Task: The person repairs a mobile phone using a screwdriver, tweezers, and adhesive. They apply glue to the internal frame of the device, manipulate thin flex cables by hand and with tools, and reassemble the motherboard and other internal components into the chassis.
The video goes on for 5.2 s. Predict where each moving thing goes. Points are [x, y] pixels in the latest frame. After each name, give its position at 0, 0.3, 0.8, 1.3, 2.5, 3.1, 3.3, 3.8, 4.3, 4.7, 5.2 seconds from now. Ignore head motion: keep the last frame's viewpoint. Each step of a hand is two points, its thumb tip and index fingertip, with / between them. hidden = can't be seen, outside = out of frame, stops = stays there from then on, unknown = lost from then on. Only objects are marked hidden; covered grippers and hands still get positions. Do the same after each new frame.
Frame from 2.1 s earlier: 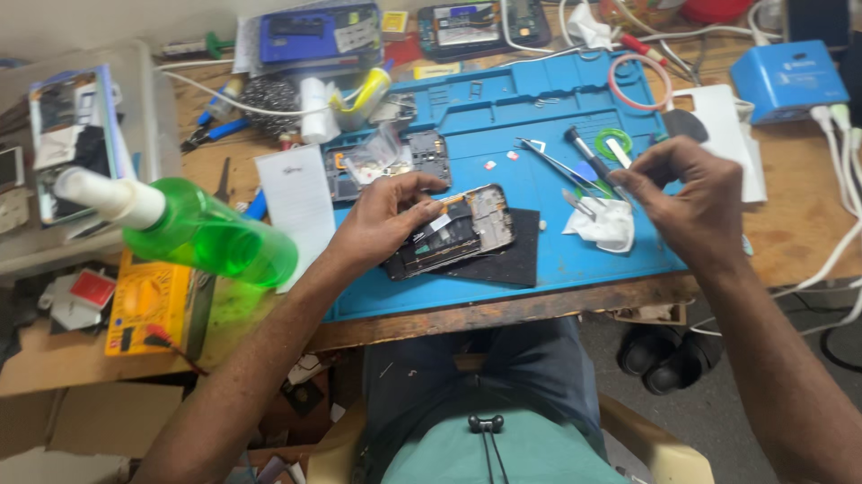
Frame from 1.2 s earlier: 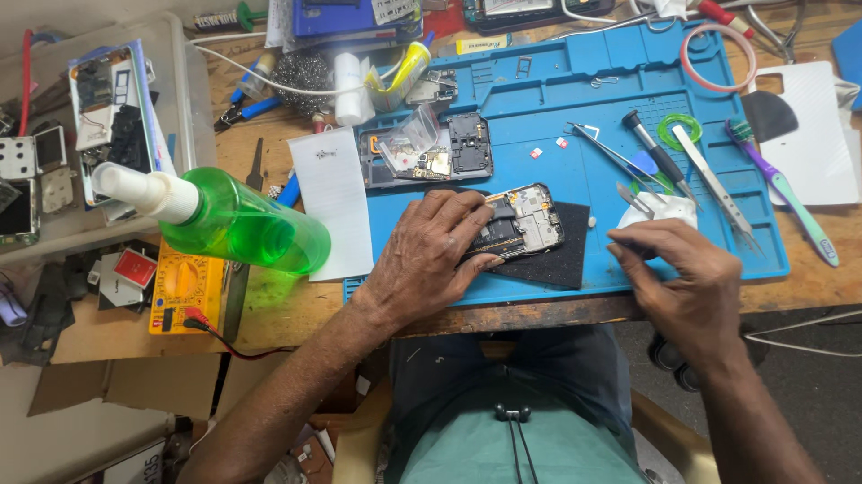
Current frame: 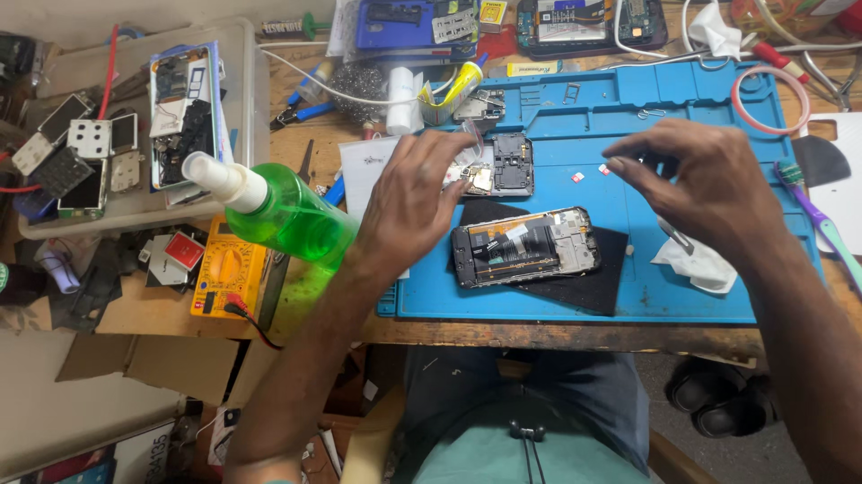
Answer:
phone motherboard: [474, 177] [474, 171] [470, 170] [629, 202] [637, 216] [637, 219] [636, 219] [613, 225] [586, 233] stops
left hand: [461, 183]/[467, 136] [434, 146]/[457, 96] [436, 116]/[441, 90] [548, 236]/[571, 218] [561, 267]/[560, 261] [547, 264]/[554, 252] [541, 257]/[556, 248] [527, 255]/[549, 235] [525, 253]/[547, 230] [526, 247]/[548, 220] [523, 249]/[548, 220]
right hand: [611, 174]/[611, 164] [497, 187]/[497, 158] [501, 169]/[499, 163] [650, 232]/[657, 206] [649, 250]/[658, 224] [650, 251]/[658, 227] [651, 252]/[658, 229] [632, 258]/[637, 234] [605, 265]/[607, 239] stops

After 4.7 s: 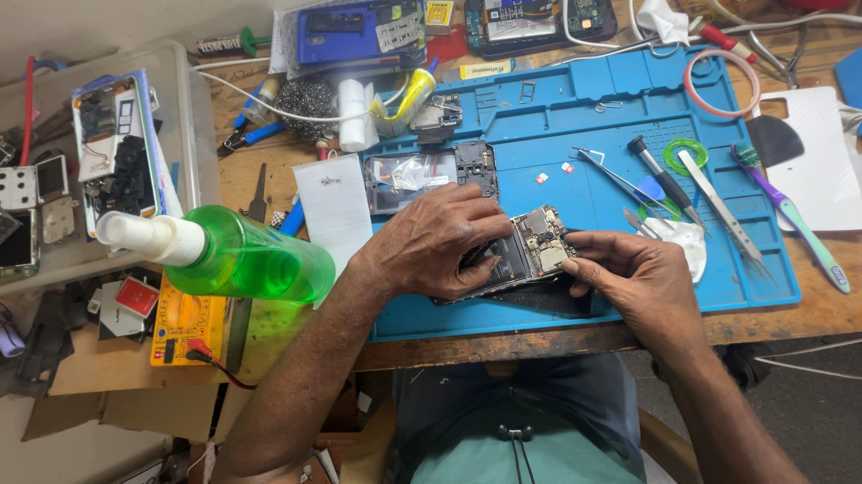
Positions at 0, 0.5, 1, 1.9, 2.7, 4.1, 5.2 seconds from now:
open phone chassis with flex cables: [498, 257] [499, 256] [499, 261] [500, 262] [497, 260] [500, 255] [519, 216]
phone motherboard: [544, 241] [544, 240] [543, 247] [541, 246] [537, 244] [541, 244] [526, 161]
left hand: [488, 260]/[506, 229] [485, 262]/[507, 229] [485, 266]/[505, 236] [486, 267]/[505, 233] [487, 267]/[510, 230] [482, 308]/[465, 212] [511, 131]/[520, 157]
right hand: [570, 267]/[566, 243] [569, 265]/[565, 240] [570, 274]/[567, 250] [568, 279]/[562, 250] [564, 282]/[536, 244] [612, 265]/[608, 236] [544, 158]/[522, 136]

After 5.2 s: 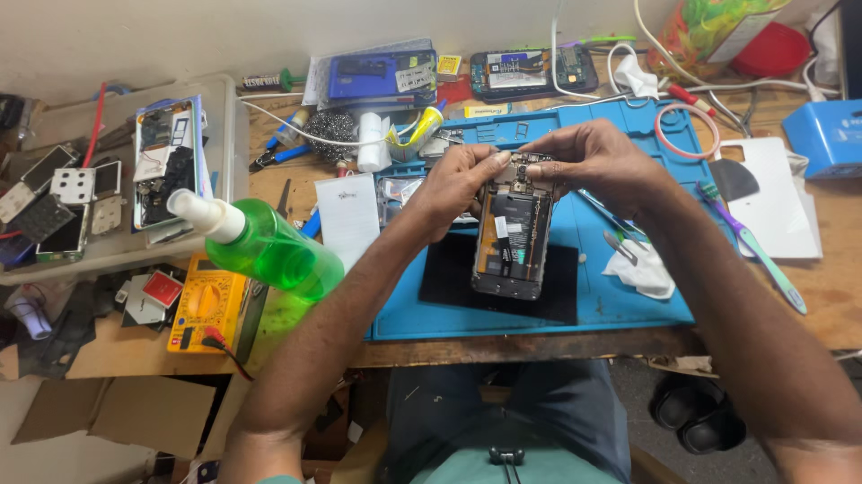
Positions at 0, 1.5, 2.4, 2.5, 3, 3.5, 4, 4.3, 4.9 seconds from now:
left hand: [508, 151]/[515, 175] [499, 174]/[510, 187] [488, 163]/[503, 175] [488, 163]/[503, 176] [502, 174]/[502, 186] [500, 173]/[506, 186] [495, 173]/[509, 186] [489, 170]/[505, 186] [507, 213]/[510, 179]
right hand: [534, 172]/[516, 157] [529, 179]/[519, 153] [535, 182]/[525, 154] [534, 182]/[525, 156] [528, 188]/[519, 161] [531, 181]/[521, 157] [531, 175]/[526, 149] [521, 198]/[512, 187] [529, 199]/[538, 190]

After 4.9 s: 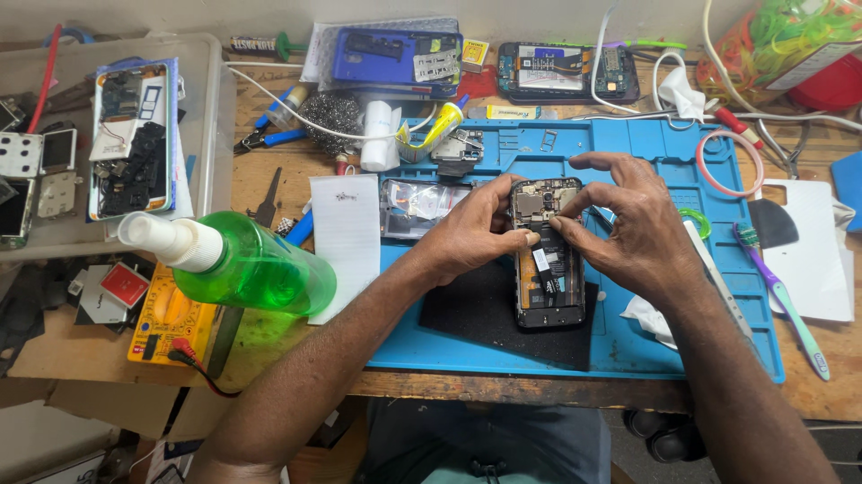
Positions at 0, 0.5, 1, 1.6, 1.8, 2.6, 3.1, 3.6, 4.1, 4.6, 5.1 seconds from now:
left hand: [533, 241]/[538, 197] [527, 240]/[540, 195] [529, 242]/[540, 198] [527, 242]/[541, 204] [526, 236]/[542, 206] [539, 249]/[543, 199] [538, 244]/[540, 201] [536, 245]/[542, 206] [537, 244]/[542, 201] [523, 203]/[539, 205] [525, 197]/[532, 207]
right hand: [560, 228]/[572, 219] [545, 225]/[545, 210] [530, 215]/[544, 170] [528, 219]/[541, 172] [529, 217]/[543, 172] [534, 219]/[542, 172] [535, 219]/[542, 176] [533, 220]/[541, 174] [533, 221]/[543, 173] [531, 219]/[538, 175] [551, 198]/[553, 154]

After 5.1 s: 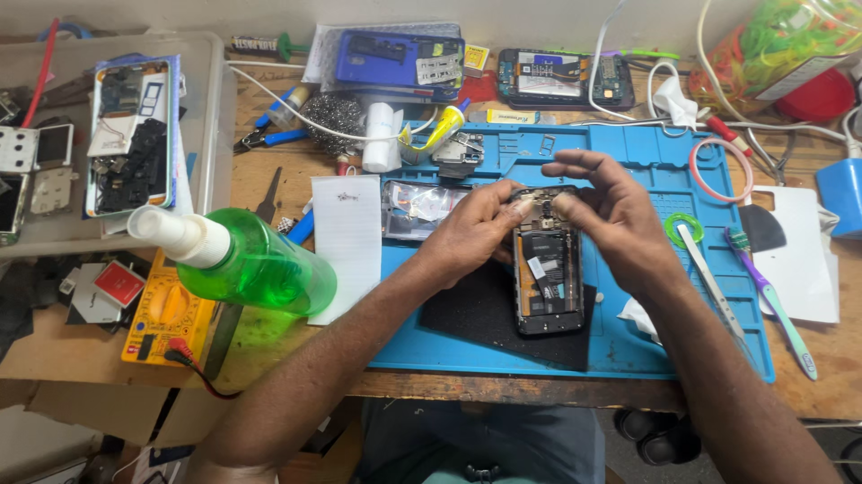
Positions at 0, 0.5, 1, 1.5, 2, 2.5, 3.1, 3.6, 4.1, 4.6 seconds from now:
left hand: [528, 200]/[534, 210] [545, 233]/[531, 206] [544, 232]/[529, 207] [544, 231]/[530, 209] [541, 231]/[528, 208] [521, 223]/[532, 202] [509, 195]/[529, 196] stops
right hand: [555, 202]/[556, 159] [564, 229]/[558, 167] [558, 225]/[554, 174] [559, 226]/[554, 174] [559, 224]/[553, 178] [559, 223]/[553, 177] [559, 233]/[567, 219] [556, 218]/[557, 215] [548, 227]/[555, 227] [549, 227]/[548, 226]

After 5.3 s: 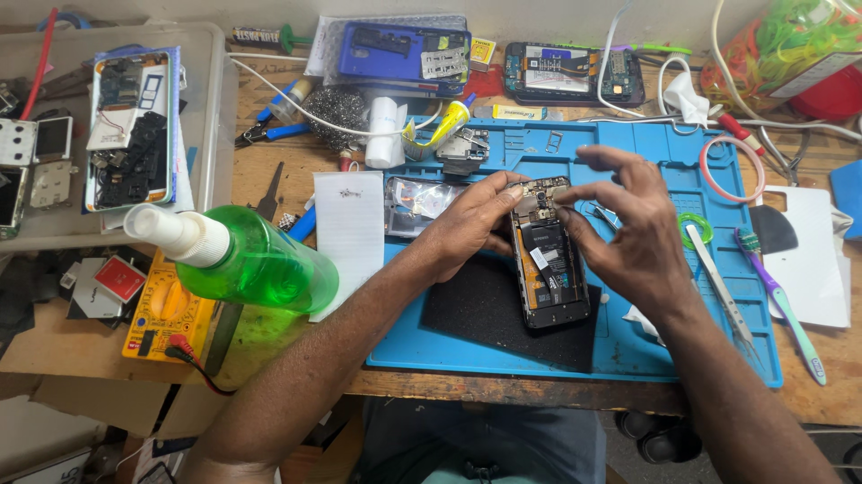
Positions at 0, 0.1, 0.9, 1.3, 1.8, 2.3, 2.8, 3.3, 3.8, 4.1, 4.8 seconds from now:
phone motherboard: [541, 202] [540, 202] [536, 209] [538, 209] [541, 209] [552, 211] stops
left hand: [514, 192]/[532, 188] [511, 187]/[532, 188] [521, 194]/[541, 199] [522, 199]/[540, 203] [527, 201]/[543, 201] [530, 204]/[546, 203] [539, 252]/[550, 191] [550, 275]/[549, 190] [553, 275]/[549, 188] [546, 251]/[549, 188] [541, 232]/[543, 193]
right hand: [560, 218]/[563, 201] [564, 219]/[563, 200] [539, 237]/[520, 188] [535, 233]/[522, 196] [542, 233]/[522, 195] [575, 258]/[572, 220] [591, 295]/[547, 292] [568, 245]/[573, 231] [554, 240]/[552, 216] [564, 240]/[564, 221] [578, 235]/[591, 190]

